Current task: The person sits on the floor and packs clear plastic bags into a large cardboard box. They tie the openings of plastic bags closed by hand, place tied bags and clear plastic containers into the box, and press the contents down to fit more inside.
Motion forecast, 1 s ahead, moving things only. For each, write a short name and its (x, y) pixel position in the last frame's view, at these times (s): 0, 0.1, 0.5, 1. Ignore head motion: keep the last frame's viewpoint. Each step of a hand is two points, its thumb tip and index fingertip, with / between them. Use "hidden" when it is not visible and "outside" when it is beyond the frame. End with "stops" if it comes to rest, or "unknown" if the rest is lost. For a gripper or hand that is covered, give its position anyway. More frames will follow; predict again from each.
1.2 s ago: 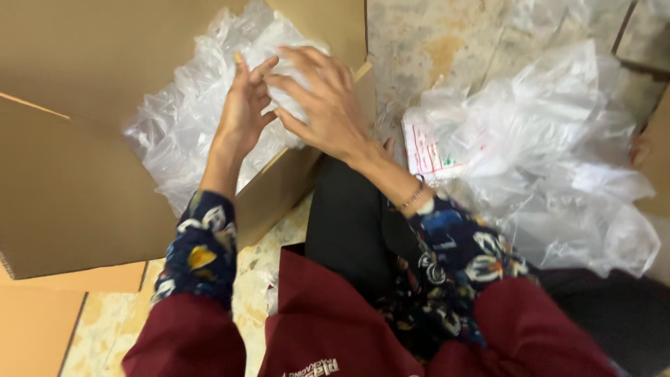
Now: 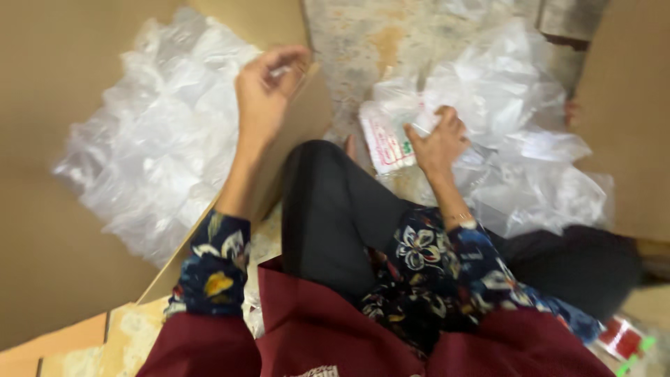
clear plastic bag with containers: (461, 103) (460, 95) (428, 129) (392, 138)
left hand: (301, 71)/(301, 55) (331, 88)/(336, 78) (269, 105)/(270, 99) (384, 171)/(389, 131)
right hand: (406, 125)/(438, 106) (412, 121)/(441, 103) (449, 135)/(481, 121) (384, 177)/(404, 152)

